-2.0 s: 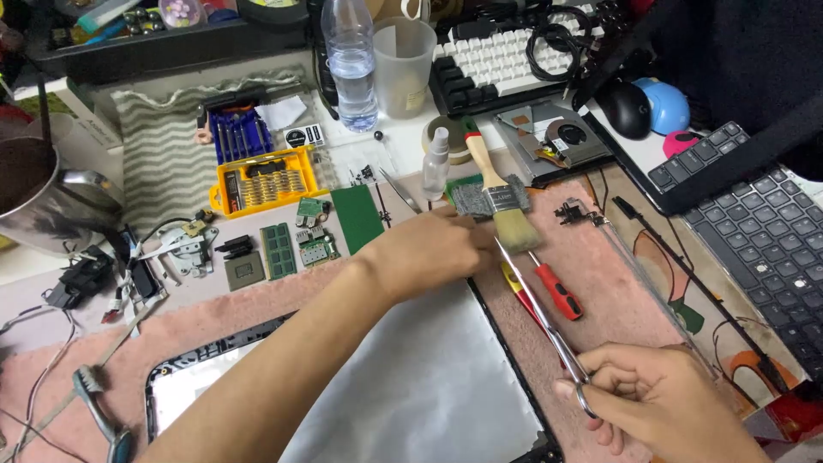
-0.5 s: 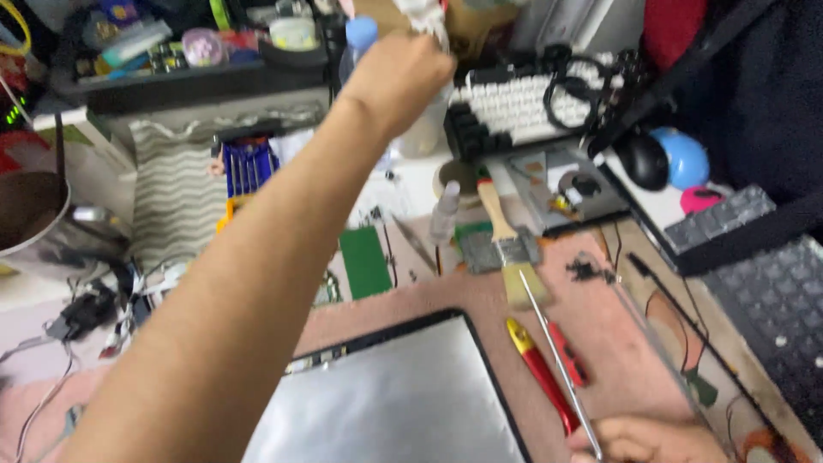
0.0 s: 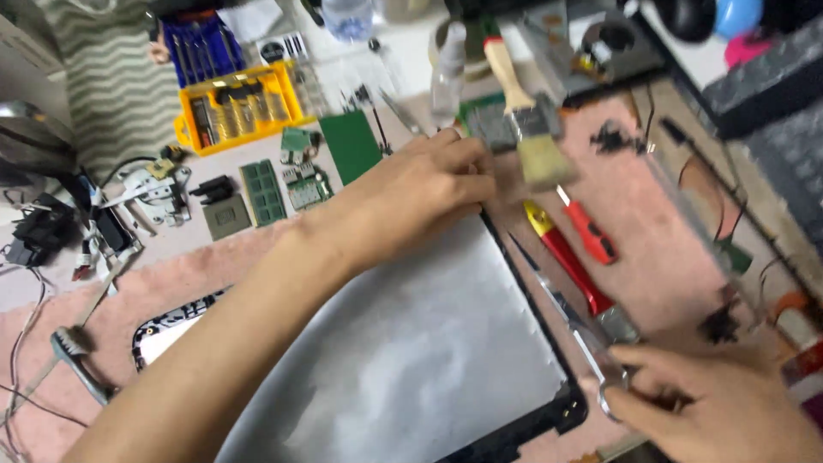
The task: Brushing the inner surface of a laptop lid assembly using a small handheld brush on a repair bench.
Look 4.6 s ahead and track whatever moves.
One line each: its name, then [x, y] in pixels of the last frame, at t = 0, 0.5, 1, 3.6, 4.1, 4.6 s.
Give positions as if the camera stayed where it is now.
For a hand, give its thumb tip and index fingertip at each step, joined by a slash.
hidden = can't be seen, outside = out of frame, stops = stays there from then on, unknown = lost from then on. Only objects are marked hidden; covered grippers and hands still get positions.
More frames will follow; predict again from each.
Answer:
silver metal scissors: [574, 324] [571, 335] [572, 327] outside hidden hidden
left hand: [479, 208]/[498, 196] [471, 224]/[473, 222] [458, 193]/[475, 196] [466, 246]/[474, 257] [324, 340]/[349, 323] outside/[250, 435]
right hand: [609, 395]/[611, 377] [605, 405]/[600, 378] [605, 388]/[603, 371] outside unknown

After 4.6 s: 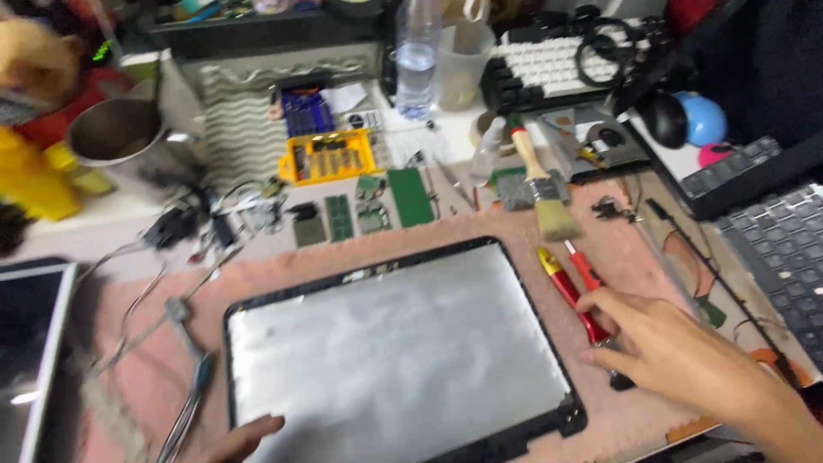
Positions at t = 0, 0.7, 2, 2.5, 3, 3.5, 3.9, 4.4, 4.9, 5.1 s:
small brush with red and gold handle: [579, 306] [492, 360] outside outside [253, 452] [261, 396] [262, 380] [266, 322] [257, 273] [260, 262]
left hand: outside/[273, 429] outside outside outside/[145, 451] outside/[191, 373] outside/[202, 375] outside/[194, 377] outside/[179, 389] outside/[187, 388] outside/[195, 380]
right hand: [583, 353]/[583, 318] [426, 418]/[419, 397] outside outside outside [268, 457]/[264, 453] [258, 429]/[254, 425] [247, 387]/[256, 367] [251, 334]/[255, 323] [257, 313]/[259, 308]

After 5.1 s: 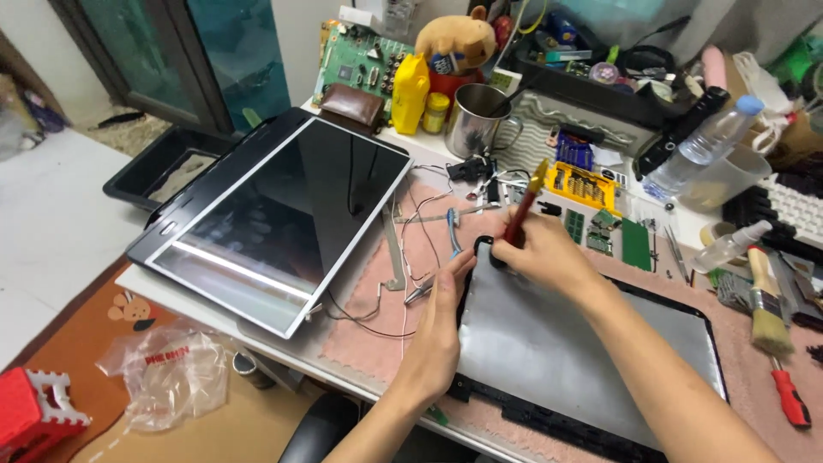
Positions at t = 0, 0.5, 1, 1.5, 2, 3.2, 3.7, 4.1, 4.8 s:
small brush with red and gold handle: [519, 216] [525, 222] [532, 230] [530, 238] [524, 243] [528, 274] [525, 292] [528, 286] [520, 336]
left hand: [442, 273]/[473, 251] [492, 303]/[498, 315] [617, 432]/[606, 423] [540, 354]/[530, 329] [534, 427]/[499, 285] [463, 272]/[478, 250] [463, 273]/[481, 251] [449, 269]/[478, 248] [438, 265]/[459, 233]
right hand: [496, 246]/[498, 245] [506, 251]/[512, 248] [502, 261]/[513, 259] [505, 266]/[507, 263] [496, 266]/[500, 267] [497, 293]/[502, 294] [491, 314]/[499, 314] [487, 317]/[494, 309] [473, 361]/[483, 354]

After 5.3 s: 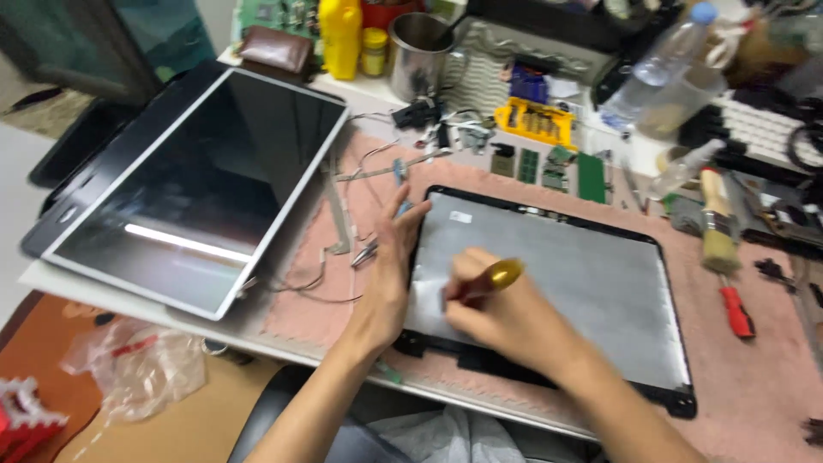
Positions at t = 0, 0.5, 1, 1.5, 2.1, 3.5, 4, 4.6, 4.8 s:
small brush with red and gold handle: [480, 284] [479, 283] [471, 278] [490, 230] [483, 202] [509, 180] [505, 203] [484, 208] [489, 199]
left hand: [377, 226]/[408, 184] [391, 227]/[416, 191] [394, 226]/[420, 188] [389, 226]/[415, 189] [388, 220]/[419, 191] [372, 230]/[414, 206] [377, 224]/[411, 204] [372, 228]/[412, 200] [378, 221]/[414, 193]
right hand: [447, 312]/[453, 312] [454, 312]/[463, 308] [447, 299]/[455, 295] [443, 267]/[462, 263] [450, 231]/[463, 231] [472, 208]/[480, 208] [466, 224]/[469, 219] [461, 231]/[469, 229] [460, 228]/[465, 226]

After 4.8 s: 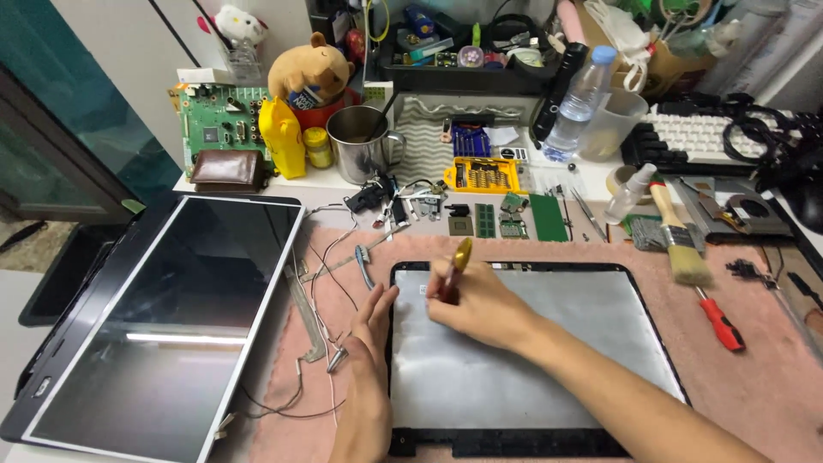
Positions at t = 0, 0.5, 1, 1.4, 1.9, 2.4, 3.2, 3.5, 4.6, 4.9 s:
small brush with red and gold handle: [453, 275] [467, 302] [463, 332] [469, 320] [466, 365] [468, 377] [491, 373] [481, 362] [480, 292] [470, 264]
right hand: [432, 309]/[436, 306] [439, 332]/[448, 329] [438, 361]/[452, 357] [442, 361]/[454, 356] [447, 397]/[455, 395] [450, 401]/[451, 407] [465, 398]/[471, 403] [459, 390]/[435, 379] [438, 324]/[421, 325] [432, 307]/[420, 309]

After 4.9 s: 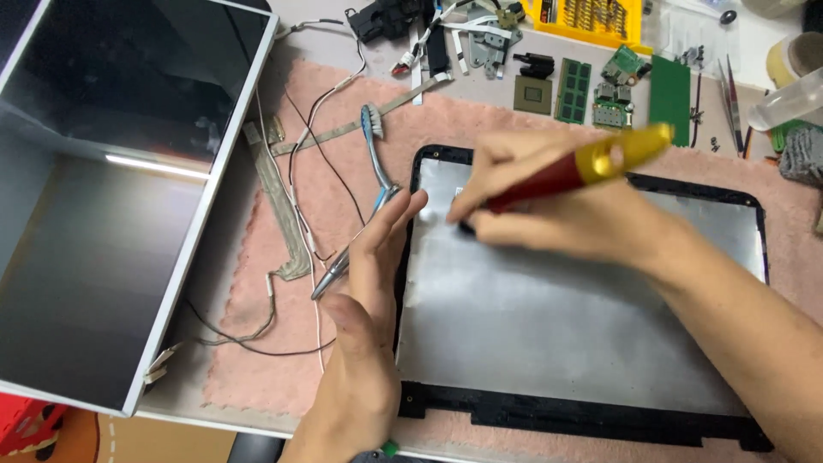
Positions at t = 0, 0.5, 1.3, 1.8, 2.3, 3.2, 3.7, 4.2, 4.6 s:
small brush with red and gold handle: [553, 177] [551, 122] [575, 141] [569, 196] [568, 259] [566, 340] [586, 360] [570, 383] [612, 386]
left hand: [324, 304]/[403, 197] [320, 303]/[404, 198] [325, 318]/[405, 198] [334, 314]/[409, 199] [328, 320]/[412, 200] [314, 319]/[411, 200] [322, 318]/[413, 199] [333, 312]/[411, 196] [334, 312]/[410, 197]
right hand: [474, 233]/[454, 233] [485, 191]/[467, 193] [507, 202]/[499, 182] [514, 236]/[508, 229] [507, 285]/[504, 282] [490, 358]/[487, 349] [514, 379]/[498, 363] [523, 392]/[506, 392] [544, 392]/[527, 383]

